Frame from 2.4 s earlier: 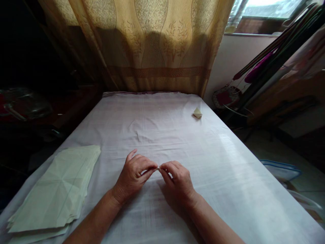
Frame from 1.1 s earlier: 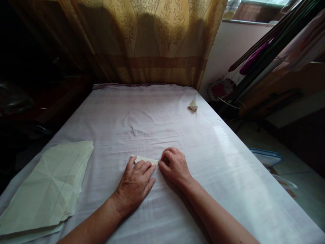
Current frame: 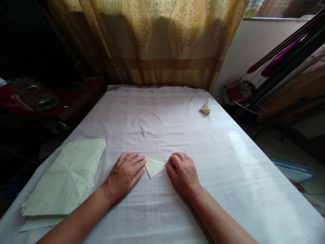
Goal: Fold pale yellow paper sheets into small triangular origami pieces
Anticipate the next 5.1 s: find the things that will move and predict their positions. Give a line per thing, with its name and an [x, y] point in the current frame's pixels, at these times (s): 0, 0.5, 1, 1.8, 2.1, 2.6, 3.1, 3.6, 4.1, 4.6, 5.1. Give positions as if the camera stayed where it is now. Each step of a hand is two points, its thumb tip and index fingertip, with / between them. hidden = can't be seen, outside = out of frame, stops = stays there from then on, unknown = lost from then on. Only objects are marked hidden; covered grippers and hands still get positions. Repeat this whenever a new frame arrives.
small folded pale yellow paper: [154, 167] [155, 167] [155, 165] [158, 160] [155, 157] [155, 159] [157, 159] [158, 159] [160, 164] [162, 165] [157, 161]
left hand: [143, 169]/[147, 162] [145, 168]/[148, 163] [147, 164]/[147, 154] [146, 163]/[148, 157] [146, 162]/[147, 156] [146, 162]/[147, 157] [146, 163]/[146, 161] [150, 165]/[151, 159] [150, 165]/[154, 164] [152, 165]/[149, 167] [145, 159]/[145, 157]
right hand: [169, 162]/[169, 164] [166, 164]/[167, 167] [169, 164]/[168, 167] [166, 159]/[164, 157] [165, 157]/[161, 151] [164, 155]/[159, 147] [165, 156]/[162, 152] [165, 157]/[162, 154] [168, 155]/[164, 150] [171, 156]/[168, 156] [169, 159]/[167, 161]

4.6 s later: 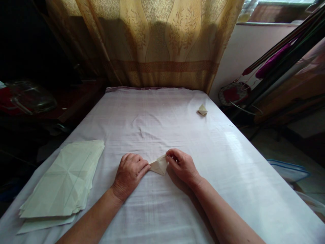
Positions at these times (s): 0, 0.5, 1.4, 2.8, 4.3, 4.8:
small folded pale yellow paper: [159, 165] [155, 161] [152, 156] [156, 164] [159, 176] [159, 168]
left hand: [150, 165]/[147, 168] [143, 160]/[143, 158] [146, 152]/[146, 148] [156, 166]/[158, 163] [157, 169]/[156, 173] [155, 163]/[154, 161]
right hand: [169, 157]/[166, 157] [166, 159]/[164, 162] [158, 166]/[159, 167] [160, 160]/[160, 162] [161, 163]/[161, 168] [165, 157]/[163, 161]

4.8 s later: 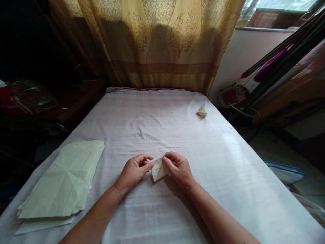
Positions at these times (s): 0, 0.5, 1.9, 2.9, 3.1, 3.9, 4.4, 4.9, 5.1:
small folded pale yellow paper: [159, 169] [158, 168] [158, 166] [159, 166] [159, 167] [158, 163] [151, 165] [153, 164] [153, 163]
left hand: [155, 165]/[154, 162] [149, 163]/[150, 162] [150, 166]/[153, 165] [152, 167]/[153, 169] [152, 164]/[151, 166] [149, 165]/[157, 158] stops
right hand: [165, 158]/[163, 162] [165, 158]/[163, 162] [165, 158]/[162, 159] [165, 158]/[162, 161] [165, 157]/[164, 160] [164, 155]/[164, 156] [153, 171]/[149, 168] [154, 182]/[147, 171] [157, 177]/[153, 163]

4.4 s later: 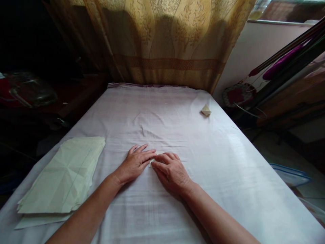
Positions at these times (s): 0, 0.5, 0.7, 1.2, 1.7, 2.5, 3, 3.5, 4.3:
small folded pale yellow paper: [152, 163] [154, 162] [154, 161] [158, 160] [157, 161] [157, 158] [158, 160] [161, 166] [158, 160]
left hand: [149, 160]/[158, 156] [149, 160]/[157, 156] [150, 162]/[157, 156] [150, 164]/[155, 153] [150, 162]/[156, 154] [151, 160]/[151, 148] [152, 161]/[153, 153] [157, 165]/[157, 156] [150, 155]/[151, 147]
right hand: [155, 169]/[150, 166] [155, 180]/[148, 169] [158, 175]/[154, 161] [162, 169]/[163, 153] [160, 170]/[160, 155] [167, 168]/[165, 158] [169, 166]/[166, 156] [170, 163]/[168, 162] [168, 168]/[165, 163]

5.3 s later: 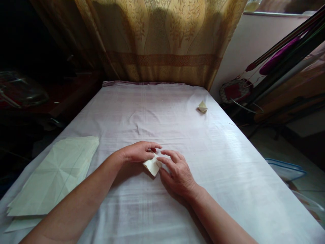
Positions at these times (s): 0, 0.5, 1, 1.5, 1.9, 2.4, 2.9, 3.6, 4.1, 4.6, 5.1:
left hand: [155, 157]/[162, 149] [141, 166]/[148, 160] [146, 166]/[150, 164] [147, 163]/[146, 164] [148, 160]/[145, 162] [147, 160]/[146, 162] [155, 172]/[157, 161] [152, 170]/[154, 157] [144, 160]/[143, 163] [145, 158]/[142, 162] [144, 157]/[142, 161]
right hand: [164, 167]/[157, 160] [157, 167]/[154, 165] [158, 169]/[156, 164] [162, 162]/[161, 164] [161, 160]/[162, 164] [162, 160]/[163, 163] [162, 159]/[162, 162] [161, 159]/[162, 161] [161, 159]/[160, 162] [159, 156]/[160, 161] [159, 155]/[161, 160]

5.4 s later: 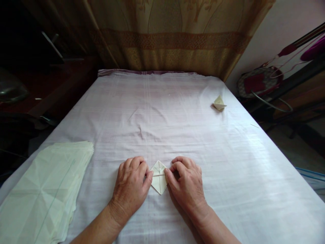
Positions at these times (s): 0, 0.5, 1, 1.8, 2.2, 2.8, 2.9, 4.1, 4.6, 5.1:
left hand: [150, 170]/[147, 175] [144, 171]/[146, 172] [145, 175]/[159, 170] [151, 176]/[162, 171] [151, 176]/[163, 171] [133, 182]/[146, 177] [136, 181]/[146, 177] [149, 184]/[158, 176] [137, 188]/[151, 179] [136, 189]/[149, 178]
right hand: [168, 167]/[170, 173] [168, 169]/[168, 170] [166, 170]/[162, 166] [171, 169]/[167, 165] [172, 175]/[165, 161] [156, 192]/[157, 166] [155, 193]/[156, 166] [156, 183]/[156, 160] [158, 188]/[154, 166] [156, 185]/[153, 164]

